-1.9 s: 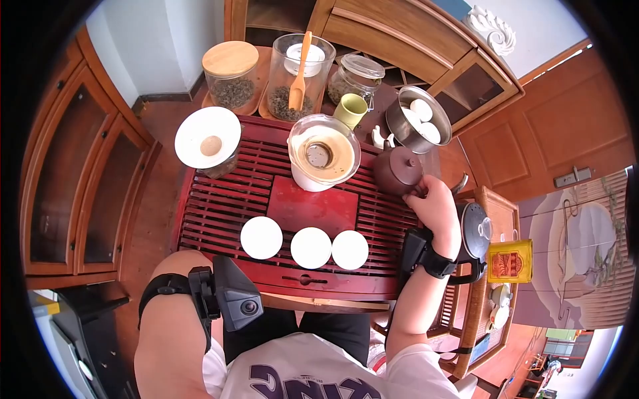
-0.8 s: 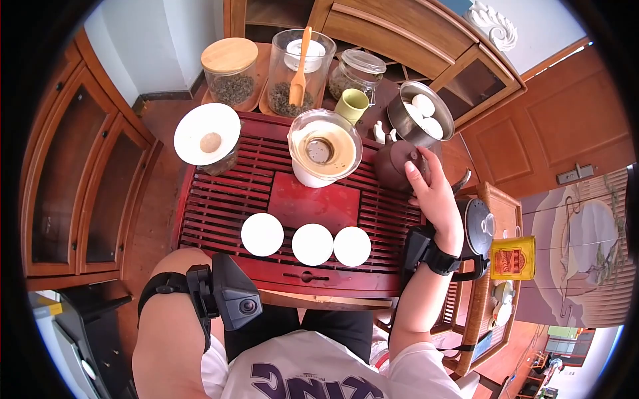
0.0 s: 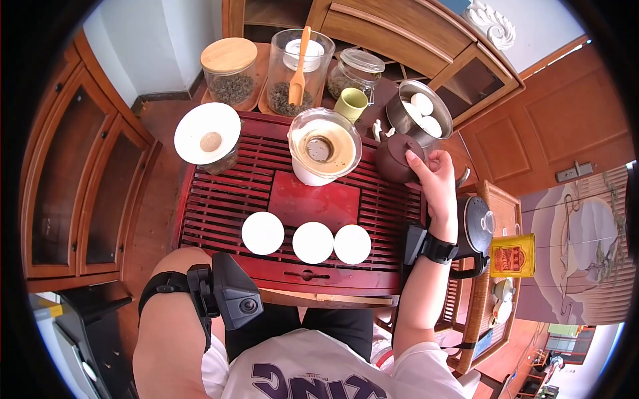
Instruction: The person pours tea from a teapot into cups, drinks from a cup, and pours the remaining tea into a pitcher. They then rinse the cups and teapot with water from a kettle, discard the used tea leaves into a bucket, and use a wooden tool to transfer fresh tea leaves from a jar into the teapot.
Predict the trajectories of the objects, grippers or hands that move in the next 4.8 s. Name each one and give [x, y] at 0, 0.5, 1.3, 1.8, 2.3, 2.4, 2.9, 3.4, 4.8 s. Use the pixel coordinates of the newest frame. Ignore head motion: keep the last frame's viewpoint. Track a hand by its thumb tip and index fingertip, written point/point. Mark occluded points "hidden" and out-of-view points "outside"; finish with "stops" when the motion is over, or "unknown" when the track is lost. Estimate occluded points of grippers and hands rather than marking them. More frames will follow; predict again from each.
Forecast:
brown clay teapot: [399, 160] [401, 161] [399, 157] [401, 155] [397, 156] [392, 161] [386, 165] [389, 169] hidden
right hand: [408, 151]/[423, 156] [410, 160]/[423, 165] [410, 153]/[430, 164] [419, 148]/[438, 164] [421, 152]/[438, 163] [414, 154]/[436, 165] [400, 158]/[427, 169] [404, 168]/[416, 176] [309, 177]/[333, 98]

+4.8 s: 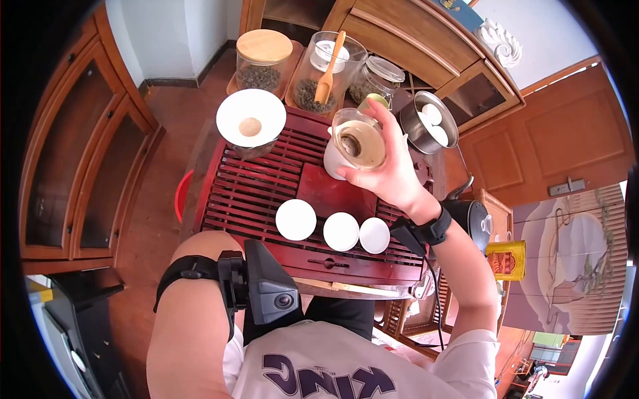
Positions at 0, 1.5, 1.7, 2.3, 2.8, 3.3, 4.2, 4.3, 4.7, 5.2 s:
brown clay teapot: hidden hidden hidden hidden [405, 172] [406, 174] [422, 166] [428, 163] [433, 177] [433, 206]

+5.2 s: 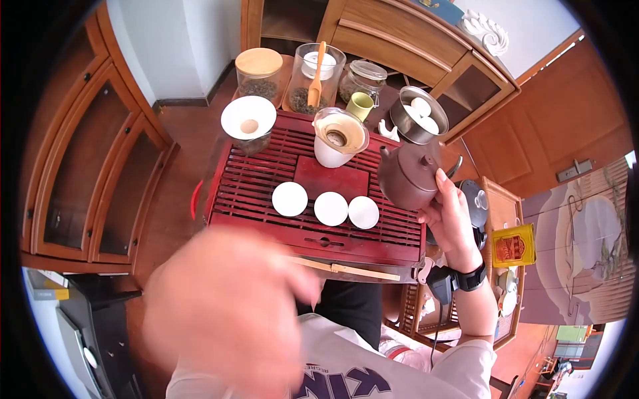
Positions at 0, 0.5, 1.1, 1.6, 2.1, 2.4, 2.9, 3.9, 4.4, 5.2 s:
brown clay teapot: [409, 176] [405, 120] [398, 155] [364, 180] [345, 192] [343, 192] [356, 193] [383, 198] [339, 197] [397, 209]
left hand: [266, 376]/[280, 354] [339, 159]/[316, 84] [312, 235]/[285, 150] [307, 224]/[277, 166] [308, 226]/[279, 168] [307, 227]/[279, 169] [309, 227]/[283, 169] stops
right hand: [438, 169]/[420, 185] [435, 116]/[425, 134] [432, 137]/[417, 156] [397, 164]/[385, 176] [357, 189]/[398, 199] [351, 199]/[398, 197] [366, 196]/[406, 200] [401, 193]/[421, 209] [346, 211]/[398, 203] [403, 228]/[442, 224]

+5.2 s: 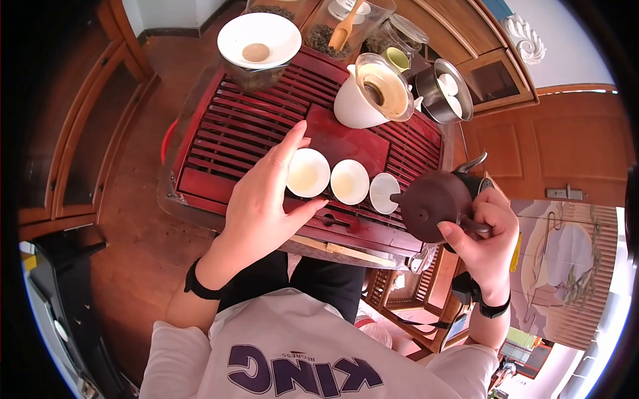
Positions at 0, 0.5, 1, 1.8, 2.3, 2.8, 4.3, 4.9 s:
brown clay teapot: [435, 205] [439, 198] [377, 168] [403, 184] [426, 196] [438, 203] [401, 186] [422, 196]
left hand: [318, 202]/[302, 120] [317, 201]/[302, 120] [315, 195]/[297, 118] [316, 195]/[307, 149] [315, 194]/[307, 149] [310, 194]/[305, 148] [314, 205]/[313, 142] [341, 203]/[355, 157]
right hand: [435, 228]/[477, 235] [436, 222]/[481, 231] [376, 214]/[449, 210] [400, 212]/[465, 217] [422, 216]/[467, 221] [434, 220]/[466, 223] [397, 205]/[459, 210] [416, 210]/[469, 218]

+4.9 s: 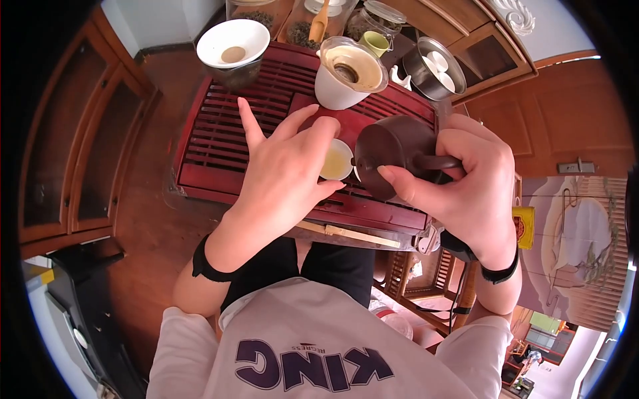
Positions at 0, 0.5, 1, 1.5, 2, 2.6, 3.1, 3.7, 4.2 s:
brown clay teapot: [396, 158] [400, 157] [420, 167] [429, 171] [428, 171] [386, 149] [319, 131] [383, 151] [414, 166]
left hand: [329, 181]/[332, 132] [330, 179]/[337, 134] [357, 197]/[379, 132] [353, 186]/[357, 157] [351, 185]/[356, 152] [290, 194]/[265, 108] [285, 177]/[275, 131] stops
right hand: [393, 173]/[452, 175] [397, 176]/[448, 174] [415, 180]/[455, 181] [423, 185]/[462, 185] [422, 186]/[461, 189] [381, 166]/[437, 164] [314, 146]/[376, 132] [378, 165]/[420, 159] [412, 178]/[456, 178]

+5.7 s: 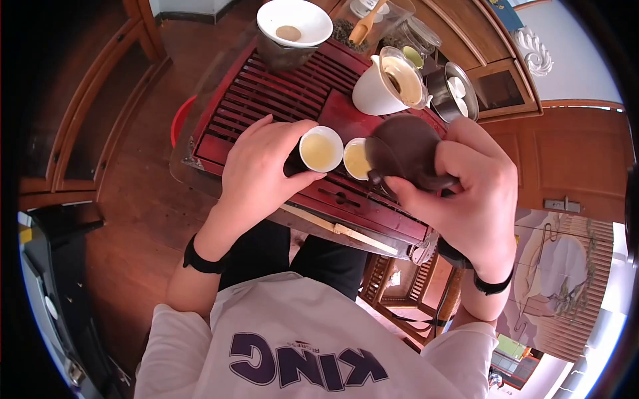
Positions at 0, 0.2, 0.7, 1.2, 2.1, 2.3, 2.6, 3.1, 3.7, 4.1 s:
brown clay teapot: [404, 157] [433, 171] [443, 161] [393, 132] [450, 179] [456, 184] [443, 178] [395, 142] [398, 151] [434, 174]
right hand: [403, 183]/[451, 184] [431, 195]/[475, 200] [440, 188]/[480, 196] [393, 177]/[467, 181] [446, 209]/[485, 218] [451, 210]/[487, 221] [441, 205]/[482, 215] [394, 168]/[460, 175] [396, 169]/[455, 176] [434, 187]/[467, 194]

